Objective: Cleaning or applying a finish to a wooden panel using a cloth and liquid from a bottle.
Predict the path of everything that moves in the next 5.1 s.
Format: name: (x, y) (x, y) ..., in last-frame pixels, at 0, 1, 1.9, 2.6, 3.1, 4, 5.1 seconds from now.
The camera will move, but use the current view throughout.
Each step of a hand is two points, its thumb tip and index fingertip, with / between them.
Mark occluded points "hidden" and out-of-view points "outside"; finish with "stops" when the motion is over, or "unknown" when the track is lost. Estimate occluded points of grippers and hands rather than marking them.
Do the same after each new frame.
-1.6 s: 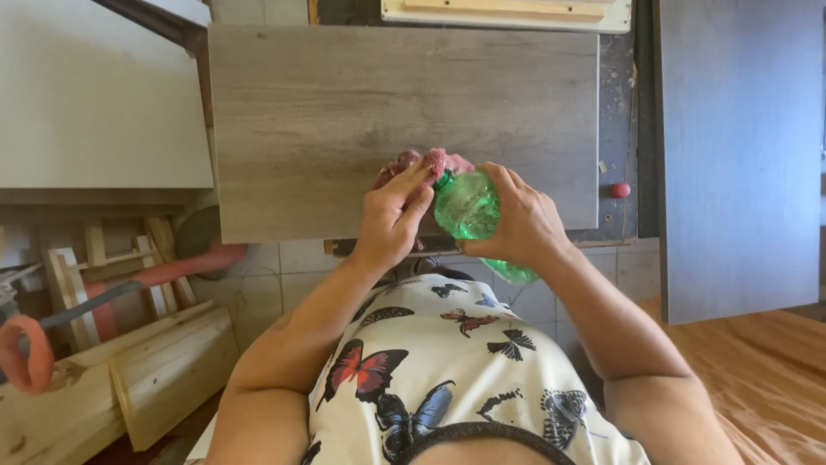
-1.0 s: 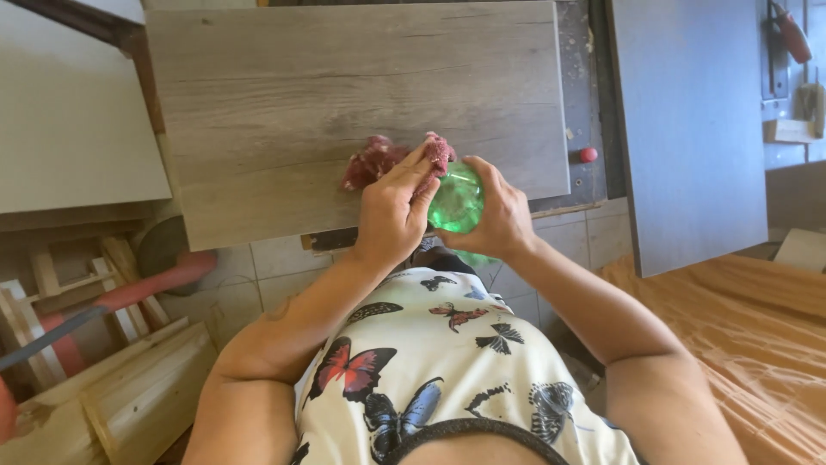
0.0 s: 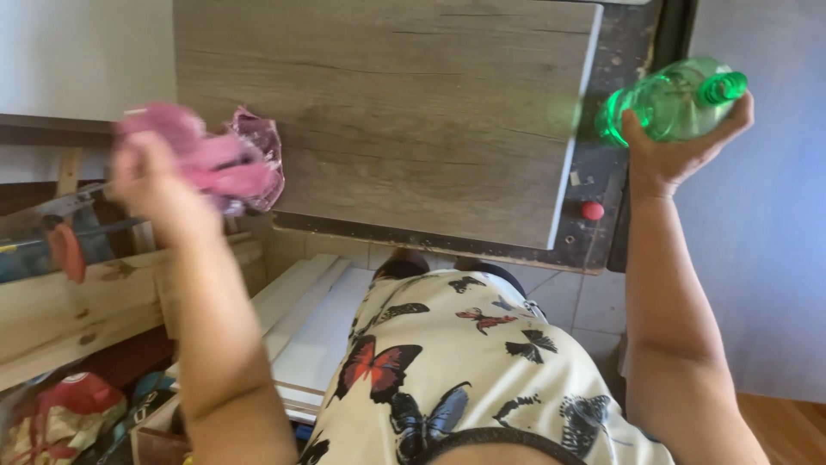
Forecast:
stained pink cloth: (217, 161) (294, 94) (300, 95) (300, 89) (360, 74) (366, 78) (365, 81)
green plastic bottle: (671, 106) (651, 117) stops
left hand: (139, 131)/(166, 128) (379, 91)/(374, 67) (387, 96)/(383, 72) (385, 90)/(380, 64) (445, 130)/(448, 100) (456, 111)/(459, 90) (456, 104)/(457, 91)
right hand: (630, 111)/(738, 91) (477, 182)/(508, 152) (475, 183)/(510, 154) (475, 184)/(508, 154) (474, 184)/(506, 154) stops

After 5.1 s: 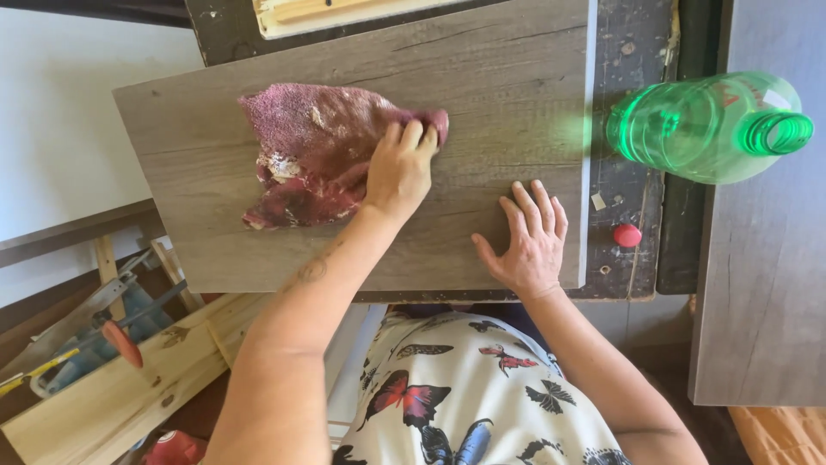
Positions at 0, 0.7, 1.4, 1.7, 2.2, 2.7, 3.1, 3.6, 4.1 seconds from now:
stained pink cloth: (325, 151) (272, 190) (303, 236) (327, 248) (334, 257) (337, 259) (353, 268) (361, 303) (367, 312)
left hand: (435, 145)/(432, 130) (376, 214)/(370, 204) (400, 228)/(392, 218) (427, 259)/(421, 254) (446, 271)/(441, 263) (449, 273)/(443, 261) (463, 299)/(457, 287) (438, 303)/(436, 303) (335, 296)/(349, 284)
right hand: (474, 235)/(503, 200) (475, 232)/(503, 198) (488, 225)/(501, 201) (492, 228)/(501, 202) (490, 228)/(499, 203) (490, 229)/(499, 204) stops

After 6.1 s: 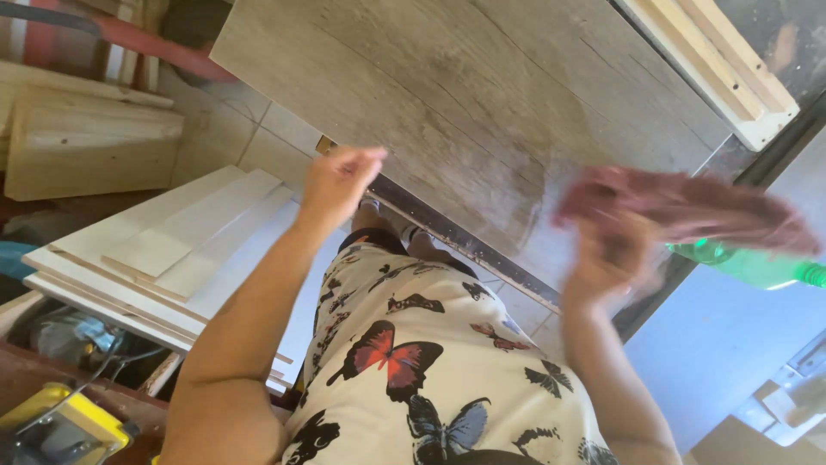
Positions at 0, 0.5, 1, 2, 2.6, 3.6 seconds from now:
stained pink cloth: (678, 209) (522, 152) (527, 155) (494, 117) (466, 109) (461, 78)
left hand: (377, 159)/(387, 155) (262, 41)/(222, 8) (252, 20)/(223, 1) (261, 23)/(226, 4) stops
right hand: (573, 235)/(578, 221) (433, 161)/(421, 135) (448, 170)/(436, 148) (412, 126)/(403, 93) (389, 105)/(370, 80) (371, 122)/(353, 85)

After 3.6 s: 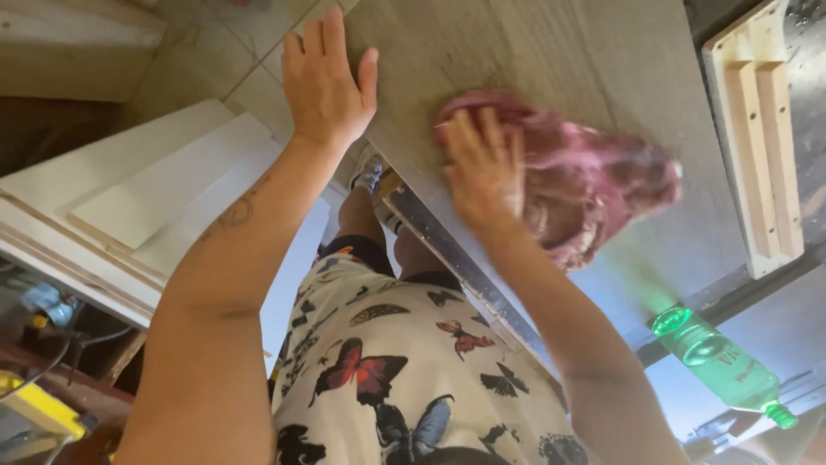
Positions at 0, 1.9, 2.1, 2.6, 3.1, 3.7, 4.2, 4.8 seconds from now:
stained pink cloth: (565, 174) (575, 257) (568, 201) (639, 161) (622, 162) (637, 112) (598, 123) (576, 122)
right hand: (451, 178)/(446, 137) (461, 271)/(460, 227) (451, 188)/(462, 129) (531, 92)/(578, 33) (489, 128)/(537, 54) (494, 54)/outside (441, 141)/(469, 50) (448, 115)/(478, 36)

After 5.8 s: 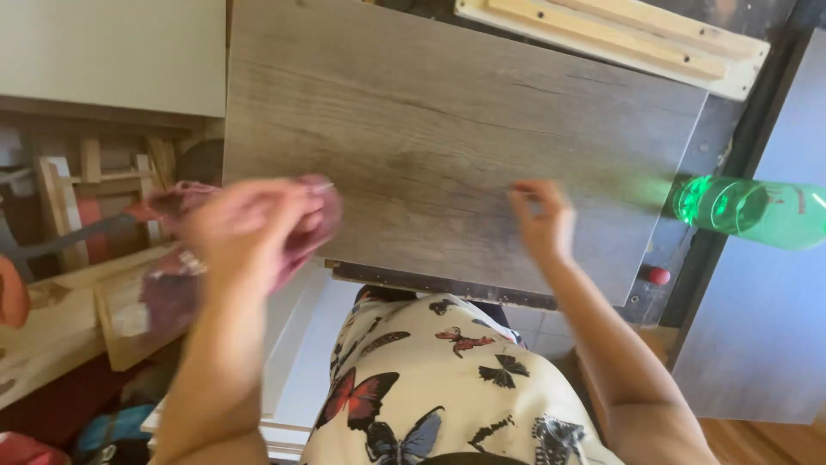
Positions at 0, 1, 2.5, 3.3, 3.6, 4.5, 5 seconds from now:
stained pink cloth: (232, 245) (357, 153) (392, 140) (382, 136) (378, 134) (463, 141) (461, 153)
left hand: (302, 196)/(302, 185) (442, 108)/(451, 98) (468, 130)/(469, 137) (457, 121)/(459, 124) (459, 120)/(457, 126) (549, 153)/(549, 153) (535, 174)/(541, 172)
right hand: (514, 195)/(513, 189) (620, 207)/(632, 198) (609, 209)/(625, 199) stops

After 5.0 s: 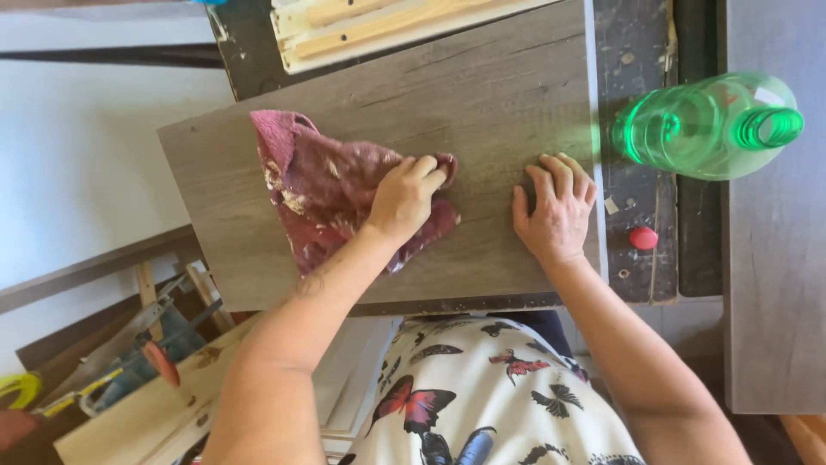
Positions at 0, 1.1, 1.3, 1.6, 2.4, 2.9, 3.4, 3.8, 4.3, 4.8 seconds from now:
stained pink cloth: (338, 187) (401, 129) (410, 161) (397, 155) (451, 131) (434, 134) (384, 135) (396, 141) (424, 143) (450, 186)
left hand: (434, 173)/(444, 167) (528, 93)/(532, 75) (521, 171)/(536, 148) (505, 149)/(516, 132) (568, 132)/(575, 115) (551, 156)/(567, 133) (472, 73)/(463, 56) (498, 130)/(503, 110) (546, 130)/(548, 114) (559, 211)/(558, 200)
right hand: (517, 185)/(528, 166) (525, 185)/(532, 174) (533, 189)/(536, 187) (533, 189)/(536, 189) (551, 208)/(550, 220) (539, 214)/(537, 218) (540, 210)/(539, 217) (539, 212)/(539, 220) (550, 228)/(554, 242) (580, 287)/(599, 273)

